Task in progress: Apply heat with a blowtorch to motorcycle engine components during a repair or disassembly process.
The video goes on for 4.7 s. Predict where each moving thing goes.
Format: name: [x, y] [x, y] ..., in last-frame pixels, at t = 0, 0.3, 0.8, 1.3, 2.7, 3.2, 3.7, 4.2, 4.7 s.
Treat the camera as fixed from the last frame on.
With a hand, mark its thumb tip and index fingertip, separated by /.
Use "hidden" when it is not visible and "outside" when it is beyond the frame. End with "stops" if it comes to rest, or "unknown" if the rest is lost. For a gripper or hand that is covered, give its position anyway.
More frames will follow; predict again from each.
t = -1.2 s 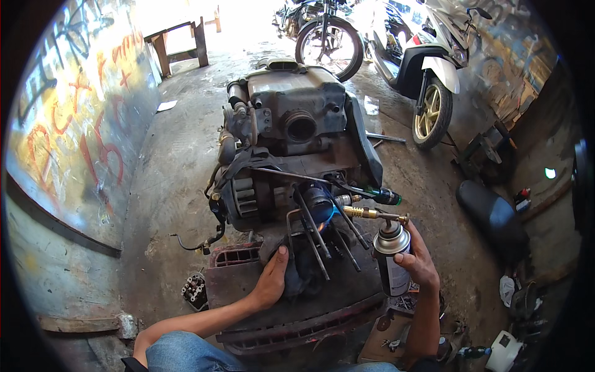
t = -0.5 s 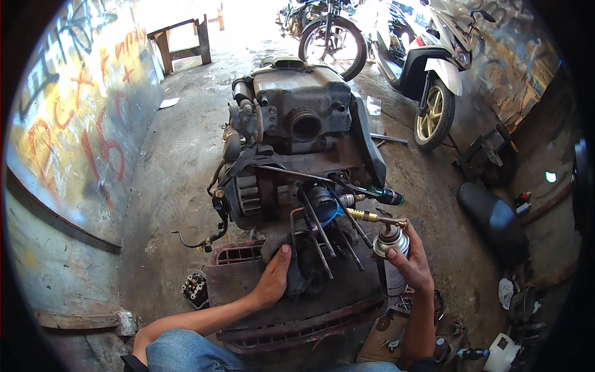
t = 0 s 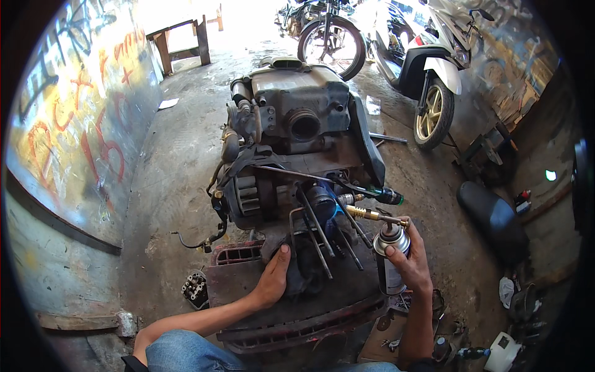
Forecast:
butane canister blowtorch with brass nozzle: [392, 253] [395, 253] [395, 255] [394, 257] [412, 277] [431, 323] [423, 323] [413, 323] [443, 286]
left hand: [285, 245]/[304, 243] [285, 246]/[303, 243] [281, 247]/[300, 246] [281, 247]/[298, 244] [271, 245]/[289, 245] [268, 239]/[286, 243] [260, 238]/[272, 236] [250, 236]/[258, 229] [254, 238]/[261, 231]
right hand: [386, 247]/[391, 226] [396, 236]/[393, 227] [410, 225]/[395, 227] [411, 225]/[396, 227] [440, 249]/[409, 256] [472, 301]/[432, 299] [456, 308]/[417, 299] [441, 310]/[408, 302] [459, 277]/[459, 275]

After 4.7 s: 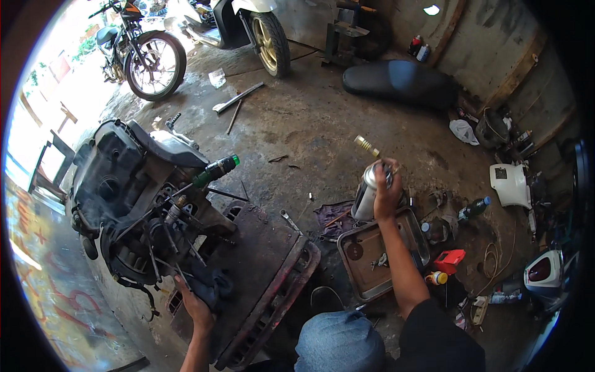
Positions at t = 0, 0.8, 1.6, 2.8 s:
butane canister blowtorch with brass nozzle: [370, 188] [359, 162] stops
left hand: [178, 279]/[186, 267] [174, 291]/[180, 279] [209, 299]/[180, 281] [181, 288]/[185, 278]
right hand: [379, 168]/[381, 164] [360, 150]/[369, 146] [371, 153]/[375, 155] [359, 148]/[368, 146]

